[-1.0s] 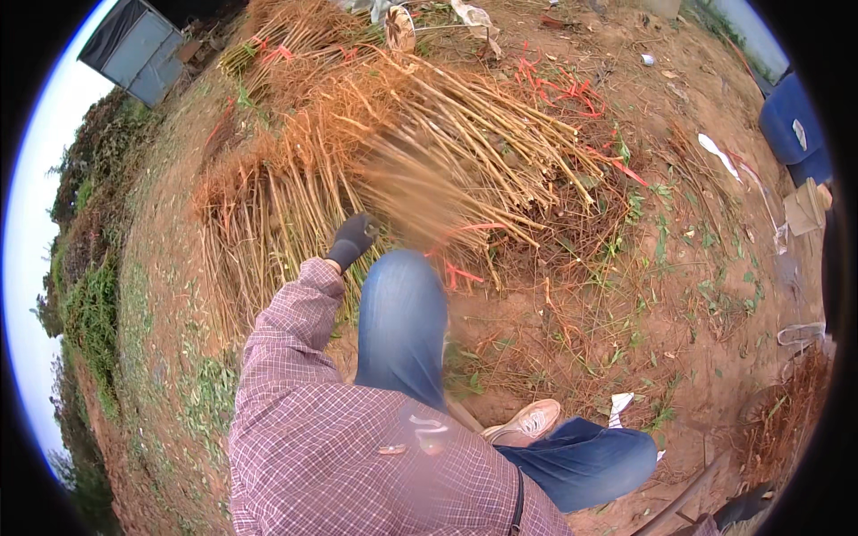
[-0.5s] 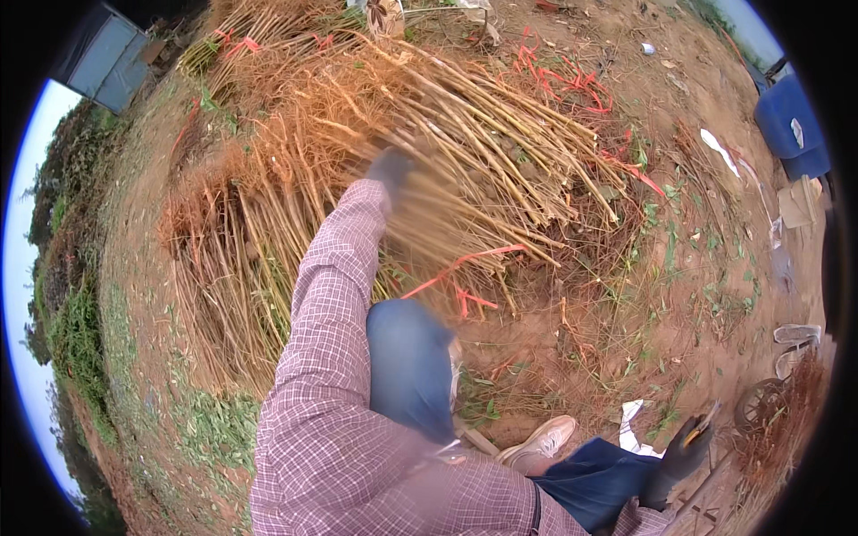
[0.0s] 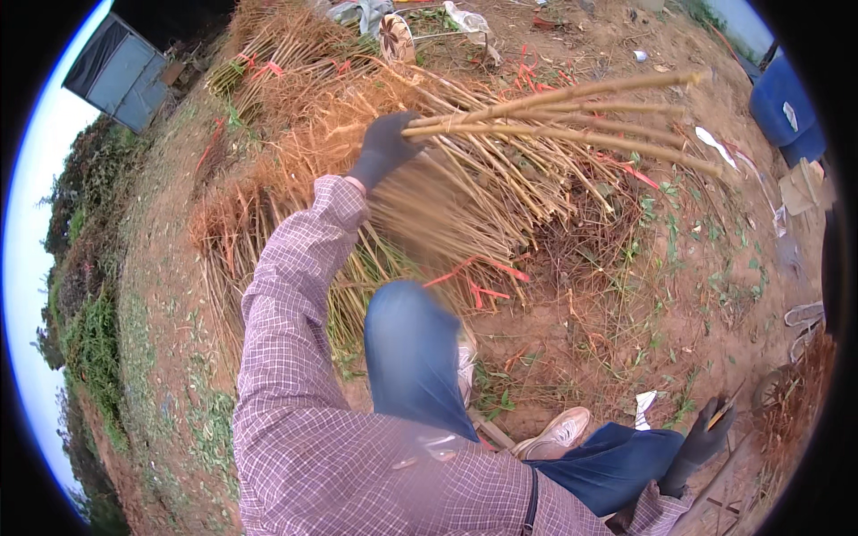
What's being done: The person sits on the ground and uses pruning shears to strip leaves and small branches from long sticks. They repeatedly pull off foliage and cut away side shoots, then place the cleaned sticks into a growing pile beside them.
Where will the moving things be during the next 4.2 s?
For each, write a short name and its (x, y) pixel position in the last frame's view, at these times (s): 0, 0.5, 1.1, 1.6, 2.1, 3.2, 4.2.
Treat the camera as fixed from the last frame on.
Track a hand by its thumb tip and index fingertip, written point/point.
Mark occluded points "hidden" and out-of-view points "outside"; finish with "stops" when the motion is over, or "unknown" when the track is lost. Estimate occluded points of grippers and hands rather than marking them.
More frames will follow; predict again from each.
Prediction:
bunch of bare-root saplings: (463, 126) (576, 136) (572, 330) (546, 153) (497, 172) (541, 202) (656, 298)
yellow-handled pruning shears: (720, 414) (669, 374) (574, 427) (646, 416) (584, 331) (620, 344) (675, 360)
left hand: (431, 140)/(425, 122) (605, 169)/(606, 164) (579, 338)/(585, 344) (564, 163)/(575, 161) (490, 143)/(509, 165) (568, 197)/(576, 216) (614, 347)/(623, 319)
right hand: (712, 404)/(722, 401) (645, 374)/(680, 361) (554, 433)/(571, 411) (610, 422)/(624, 391) (567, 341)/(584, 320) (613, 339)/(626, 331) (685, 368)/(659, 353)

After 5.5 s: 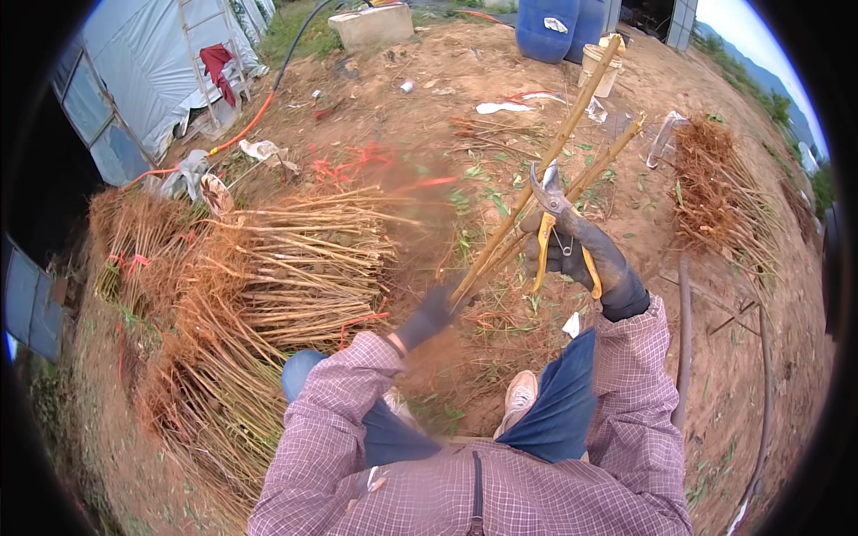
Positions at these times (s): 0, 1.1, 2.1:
bunch of bare-root saplings: (493, 255) (494, 264) (474, 241)
yellow-handled pruning shears: (555, 221) (552, 250) (572, 230)
left hand: (467, 306)/(473, 280) (463, 335)/(475, 325) (460, 310)/(466, 282)
right hand: (572, 208)/(535, 227) (566, 235)/(534, 260) (583, 220)/(547, 238)

